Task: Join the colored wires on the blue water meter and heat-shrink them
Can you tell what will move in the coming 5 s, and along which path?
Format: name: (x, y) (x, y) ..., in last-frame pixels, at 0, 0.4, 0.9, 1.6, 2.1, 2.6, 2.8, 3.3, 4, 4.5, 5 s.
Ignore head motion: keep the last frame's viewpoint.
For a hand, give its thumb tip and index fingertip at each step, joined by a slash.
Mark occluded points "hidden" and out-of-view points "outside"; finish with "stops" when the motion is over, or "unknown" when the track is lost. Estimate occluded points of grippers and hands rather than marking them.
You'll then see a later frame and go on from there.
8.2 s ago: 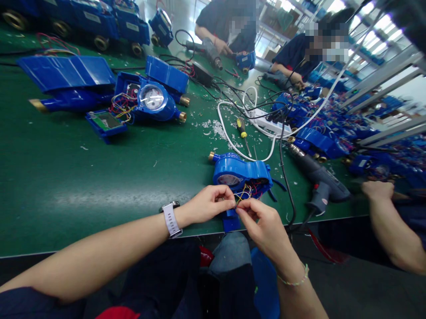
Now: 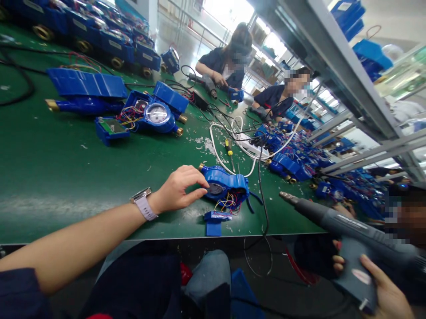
gray and black heat gun: (356, 241) (293, 206) (286, 191) stops
left hand: (207, 191)/(207, 190) (217, 218)/(216, 216) (220, 216)/(218, 215) (217, 207)/(214, 210) (216, 210)/(207, 215) (218, 214)/(216, 214) (218, 214)/(217, 217) (216, 201)/(211, 206) (220, 214)/(221, 214) (219, 215)/(220, 218) (220, 216)/(216, 220)
right hand: (346, 252)/(341, 243) (294, 216)/(291, 214) (279, 197)/(287, 196) (229, 216)/(225, 217) (230, 220)/(229, 217) (227, 217)/(225, 216) (226, 217)/(223, 218) (229, 220)/(231, 219) (229, 217)/(229, 215) (227, 218)/(225, 221) (225, 218)/(222, 218)

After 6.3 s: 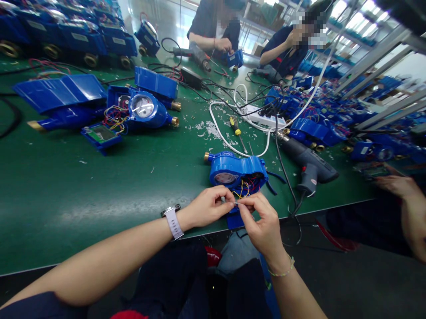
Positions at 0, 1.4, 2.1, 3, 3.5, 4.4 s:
right hand: (243, 203)/(238, 207) (240, 204)/(237, 210) (240, 205)/(237, 211) (239, 206)/(237, 213) (239, 207)/(238, 216) (254, 207)/(251, 196)

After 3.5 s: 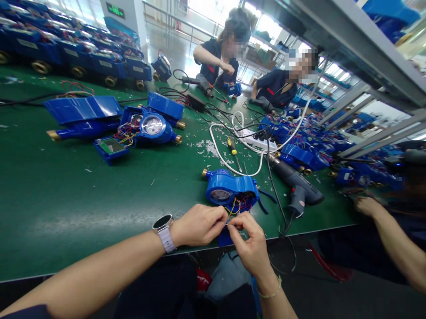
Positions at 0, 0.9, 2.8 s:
left hand: (224, 222)/(222, 225) (227, 213)/(223, 218) (209, 192)/(212, 193)
right hand: (232, 224)/(231, 232) (246, 224)/(243, 213) unknown

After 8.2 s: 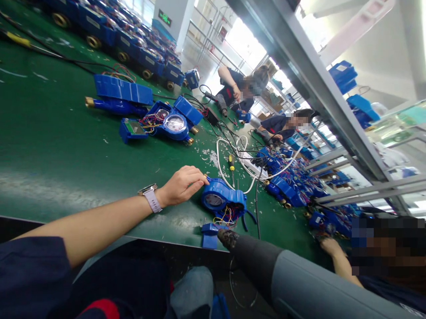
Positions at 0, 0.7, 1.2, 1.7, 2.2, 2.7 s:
gray and black heat gun: hidden hidden (321, 306) (340, 272) (287, 223) (281, 214)
left hand: (203, 182)/(207, 186) (202, 183)/(206, 187) (203, 183)/(206, 188) (206, 195)/(210, 200) (211, 216)/(216, 214) (216, 219)/(214, 222)

